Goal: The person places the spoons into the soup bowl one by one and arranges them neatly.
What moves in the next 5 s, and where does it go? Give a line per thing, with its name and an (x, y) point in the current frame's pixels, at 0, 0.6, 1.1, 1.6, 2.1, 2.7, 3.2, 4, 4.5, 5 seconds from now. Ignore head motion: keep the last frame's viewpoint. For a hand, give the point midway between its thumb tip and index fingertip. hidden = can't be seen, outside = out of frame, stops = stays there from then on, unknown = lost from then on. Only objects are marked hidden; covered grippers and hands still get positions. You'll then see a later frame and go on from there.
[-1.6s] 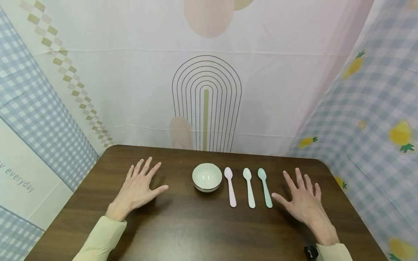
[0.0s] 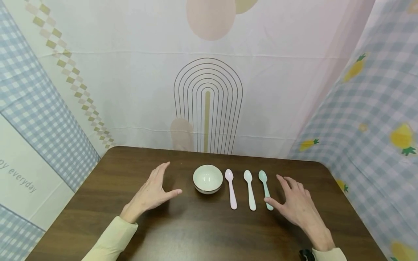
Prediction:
left hand: (177, 176) (187, 178) (190, 180) (193, 179) (197, 177) (200, 177) (201, 177) stops
right hand: (272, 186) (269, 186) (265, 187) (259, 189) (254, 190) (249, 193) (243, 199) (240, 198) stops

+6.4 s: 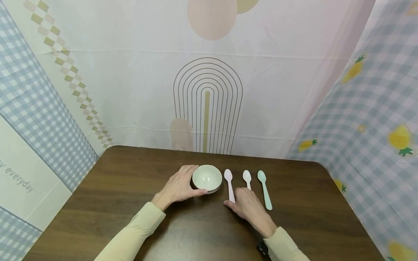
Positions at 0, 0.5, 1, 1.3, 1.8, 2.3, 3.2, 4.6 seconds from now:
right hand: (232, 202) (231, 202) (233, 202) (234, 201) (234, 202) (235, 203) (235, 198) (236, 189)

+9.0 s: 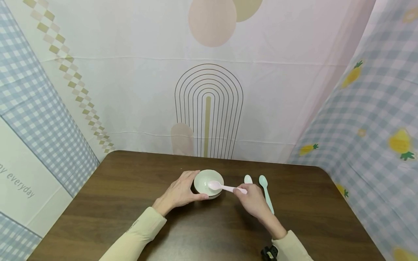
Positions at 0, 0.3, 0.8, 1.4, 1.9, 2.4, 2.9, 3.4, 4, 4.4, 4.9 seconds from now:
pink plastic spoon: (228, 188) (228, 187) (226, 187) (224, 186) (222, 186) (221, 186) (220, 185) stops
right hand: (235, 191) (236, 190) (234, 189) (232, 190) (232, 190) (230, 190) (230, 187) stops

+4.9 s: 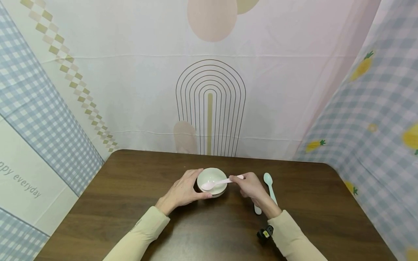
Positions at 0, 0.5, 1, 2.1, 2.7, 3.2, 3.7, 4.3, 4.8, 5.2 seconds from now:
right hand: (233, 182) (233, 182) (234, 181) (236, 185) (238, 187) (242, 191) (245, 194) (248, 195) (251, 196) (252, 197)

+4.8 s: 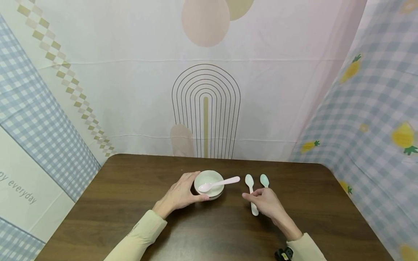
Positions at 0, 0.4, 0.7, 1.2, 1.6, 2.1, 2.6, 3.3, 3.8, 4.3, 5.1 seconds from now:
right hand: (247, 197) (249, 198) (249, 199) (250, 200) (250, 200) (251, 201) (252, 201) stops

